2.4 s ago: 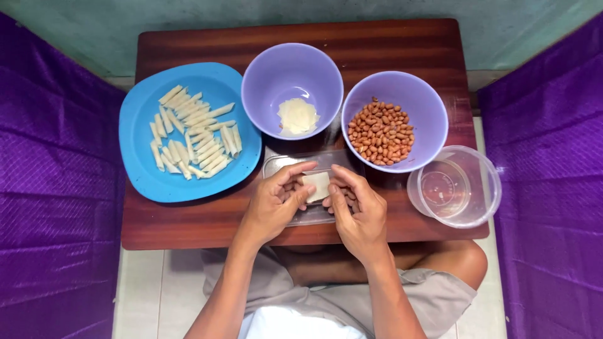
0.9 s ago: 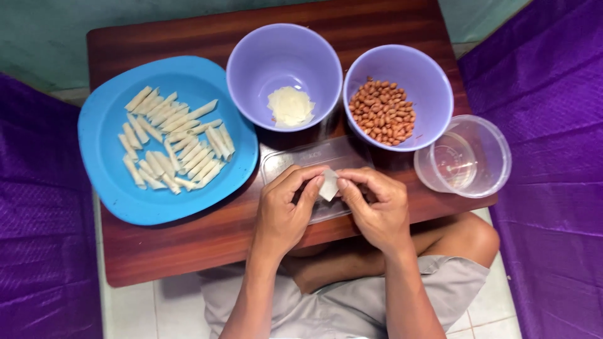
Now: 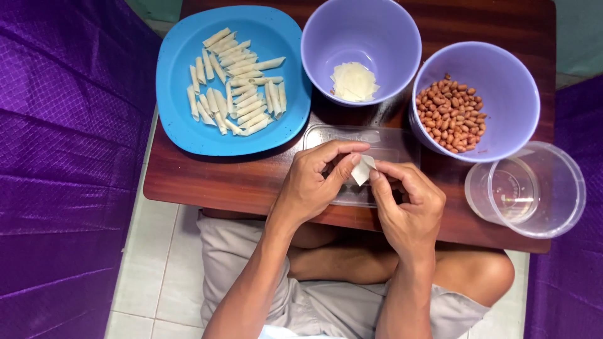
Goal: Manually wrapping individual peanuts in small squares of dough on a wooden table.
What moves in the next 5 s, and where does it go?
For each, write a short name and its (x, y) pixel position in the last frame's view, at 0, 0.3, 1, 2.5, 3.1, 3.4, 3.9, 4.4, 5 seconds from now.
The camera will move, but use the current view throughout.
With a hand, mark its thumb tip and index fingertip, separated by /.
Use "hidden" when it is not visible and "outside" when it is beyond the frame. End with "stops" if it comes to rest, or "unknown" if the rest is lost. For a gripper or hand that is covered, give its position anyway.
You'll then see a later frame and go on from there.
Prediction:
small square dough wrapper: (362, 169) (361, 171) (359, 165) (363, 179) (361, 181) (355, 177) (360, 183) (365, 190) (365, 190)
left hand: (357, 158)/(368, 145) (356, 158)/(367, 146) (358, 159)/(368, 147) (359, 173)/(371, 153) (355, 167)/(368, 142) (355, 175)/(365, 157) (408, 174)/(429, 126) (425, 156)/(427, 139) (427, 158)/(432, 139)
right hand: (374, 170)/(372, 166) (372, 173)/(370, 169) (374, 173)/(369, 169) (383, 179)/(394, 162) (385, 174)/(388, 162) (375, 174)/(374, 162) (482, 145)/(479, 126) (467, 125)/(462, 111) (512, 103)/(501, 105)

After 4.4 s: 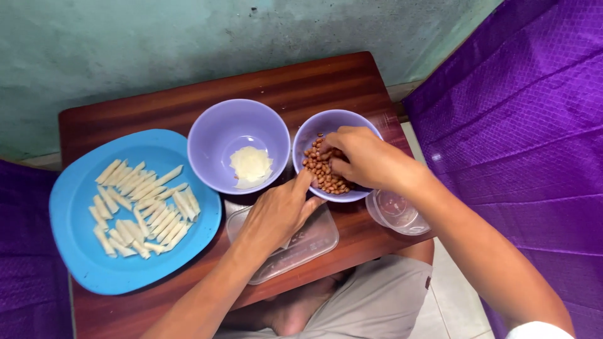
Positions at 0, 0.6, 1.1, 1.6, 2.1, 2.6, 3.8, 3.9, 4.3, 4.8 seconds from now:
small square dough wrapper: (285, 244) (285, 244) hidden hidden hidden (277, 229) stops
reddish-brown peanut: hidden hidden hidden hidden (328, 189) (271, 247) hidden hidden hidden hidden
left hand: (315, 200)/(311, 186) (317, 201)/(314, 184) (319, 204)/(327, 190) (323, 206)/(334, 191) (304, 216)/(311, 208) (274, 252)/(272, 244) (269, 249)/(270, 246) (268, 249)/(267, 246) (267, 248)/(267, 245) (264, 248)/(263, 243)
right hand: (335, 163)/(328, 152) (353, 141)/(347, 144) (336, 150)/(337, 150) (319, 148)/(324, 151) (325, 196)/(328, 188) (280, 245)/(275, 247) (279, 241)/(275, 242) (277, 240)/(273, 241) stops

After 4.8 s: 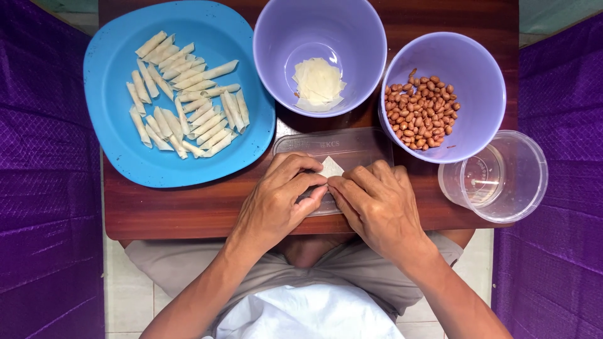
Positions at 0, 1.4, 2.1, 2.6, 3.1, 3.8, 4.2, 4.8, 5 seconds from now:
small square dough wrapper: (330, 169) (337, 171) (339, 169) (336, 170) (337, 170) (333, 172) (349, 189) (342, 198) (333, 192)
left hand: (323, 189)/(324, 183) (329, 181)/(330, 177) (329, 180)/(332, 175) (330, 183)/(331, 171) (329, 177)/(330, 172) (330, 180)/(328, 172) (319, 179)/(335, 168) (342, 204)/(350, 193) (338, 197)/(337, 189)
right hand: (335, 186)/(331, 182) (337, 184)/(336, 181) (340, 182)/(335, 179) (338, 178)/(337, 174) (338, 178)/(342, 178) (338, 177)/(340, 177) (356, 189)/(349, 189) (340, 196)/(345, 216) (354, 190)/(337, 192)

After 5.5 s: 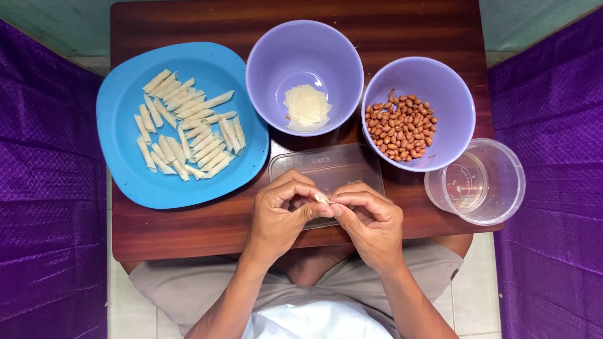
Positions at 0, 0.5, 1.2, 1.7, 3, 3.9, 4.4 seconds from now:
small square dough wrapper: (322, 199) (324, 200) (338, 192) (422, 216) (416, 202) (422, 211) (425, 217)
left hand: (335, 210)/(326, 203) (332, 208)/(330, 203) (340, 199)/(340, 194) (423, 223)/(420, 222) (418, 207)/(419, 209) (423, 216)/(424, 214) (425, 227)/(425, 222)
right hand: (329, 208)/(329, 202) (329, 207)/(331, 201) (360, 205)/(363, 191) (506, 208)/(476, 195) (455, 239)/(431, 204) (441, 230)/(445, 216) (430, 233)/(438, 228)

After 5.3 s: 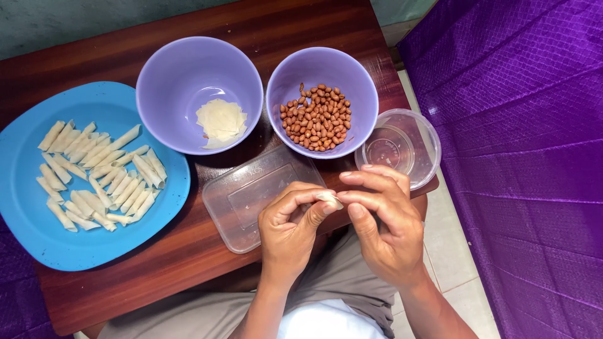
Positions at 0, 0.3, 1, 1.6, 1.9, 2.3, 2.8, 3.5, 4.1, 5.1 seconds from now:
small square dough wrapper: (330, 200) (325, 201) (315, 210) (316, 220) (317, 220) (316, 220) (313, 209) (307, 215) (311, 222) (295, 223)
left hand: (334, 206)/(332, 199) (332, 209)/(328, 201) (325, 218)/(314, 211) (329, 230)/(318, 217) (323, 227)/(317, 214) (323, 229)/(319, 215) (314, 219)/(312, 200) (317, 226)/(309, 215) (316, 231)/(313, 219) (293, 235)/(284, 223)
right hand: (346, 208)/(339, 199) (337, 216)/(334, 201) (327, 225)/(324, 215) (324, 230)/(329, 216) (323, 227)/(326, 216) (319, 228)/(324, 219) (324, 226)/(323, 212) (316, 230)/(317, 215) (317, 231)/(322, 220) (296, 237)/(300, 219)

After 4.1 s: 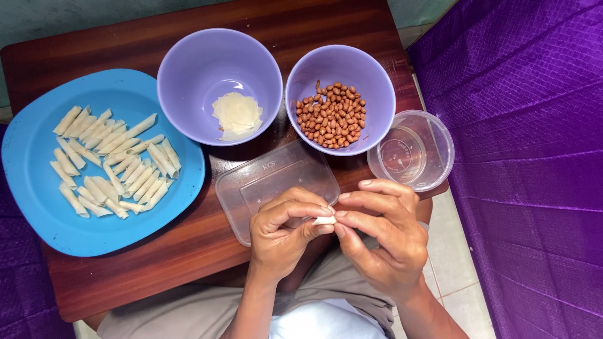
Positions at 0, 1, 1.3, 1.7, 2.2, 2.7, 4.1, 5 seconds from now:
small square dough wrapper: (324, 220) (309, 220) (243, 226) (140, 217) (127, 212) stops
left hand: (332, 229)/(329, 216) (308, 232)/(300, 219) (235, 242)/(226, 234) (94, 258)/(95, 249) (82, 248)/(82, 240) (194, 138)/(197, 124) (211, 114)/(214, 106) (258, 209)/(251, 178)
right hand: (332, 229)/(338, 218) (311, 234)/(317, 216) (244, 249)/(233, 229) (137, 232)/(101, 211) (187, 204)/(186, 198) (264, 175)/(253, 160) (257, 176)/(250, 156) (261, 205)/(267, 180)

